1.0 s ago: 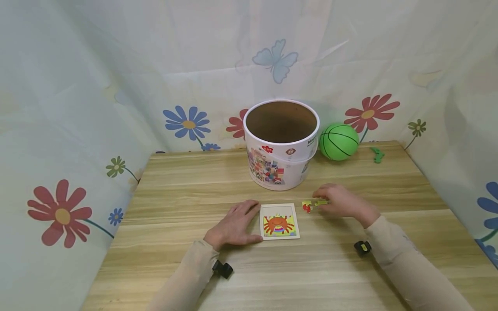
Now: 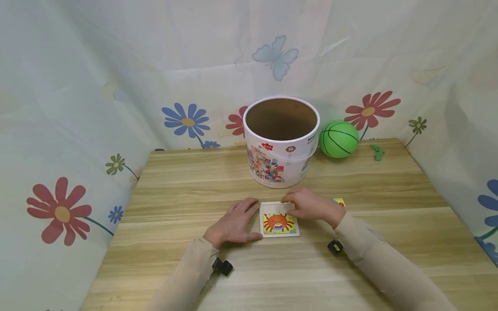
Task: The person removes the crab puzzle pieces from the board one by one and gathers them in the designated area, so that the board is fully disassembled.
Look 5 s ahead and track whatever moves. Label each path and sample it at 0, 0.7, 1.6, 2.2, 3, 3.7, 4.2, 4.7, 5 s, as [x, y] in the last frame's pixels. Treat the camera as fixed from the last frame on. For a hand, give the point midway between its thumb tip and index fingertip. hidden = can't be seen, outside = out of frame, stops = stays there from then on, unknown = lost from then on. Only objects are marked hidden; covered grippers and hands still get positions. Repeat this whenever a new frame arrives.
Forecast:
right hand: [278, 207] [266, 215] [262, 220] [262, 221] [260, 219] [260, 217] stops

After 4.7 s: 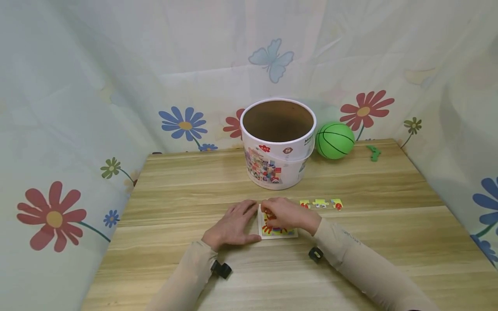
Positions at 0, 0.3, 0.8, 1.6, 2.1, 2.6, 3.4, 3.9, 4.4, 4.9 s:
yellow puzzle piece with crab legs: [268, 214] [270, 213] [276, 212] [292, 211] [301, 215] [308, 218] stops
right hand: [259, 216] [260, 216] [265, 214] [280, 214] [291, 215] [298, 218] [300, 222] stops

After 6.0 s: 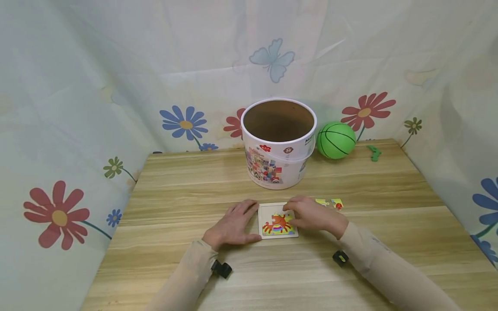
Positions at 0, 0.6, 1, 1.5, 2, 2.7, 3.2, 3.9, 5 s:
right hand: [279, 216] [268, 218] [267, 219] [267, 221] [268, 222] [268, 221] [268, 220] [268, 219] [270, 215]

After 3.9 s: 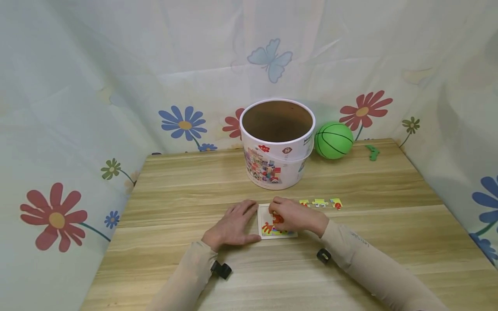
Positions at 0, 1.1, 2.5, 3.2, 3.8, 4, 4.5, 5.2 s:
orange crab body puzzle piece: [277, 218] [279, 214] [302, 210] [314, 213] [321, 218] stops
right hand: [267, 219] [269, 216] [293, 210] [304, 213] [310, 216] stops

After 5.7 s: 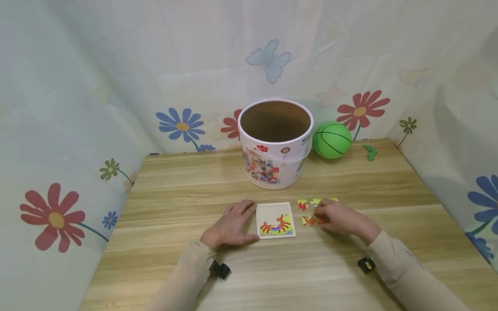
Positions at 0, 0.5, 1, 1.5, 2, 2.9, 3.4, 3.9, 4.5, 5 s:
right hand: [311, 220] [311, 220] [306, 217] [296, 216] [288, 216] [277, 219] stops

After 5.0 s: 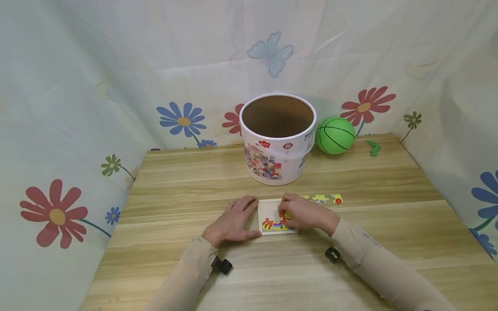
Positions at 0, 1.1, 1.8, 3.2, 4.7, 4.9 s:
yellow puzzle piece with crab legs: [286, 215] [288, 213] [290, 209] [312, 204] [339, 212] [340, 212]
right hand: [276, 219] [276, 217] [277, 212] [299, 207] [327, 213] [328, 215]

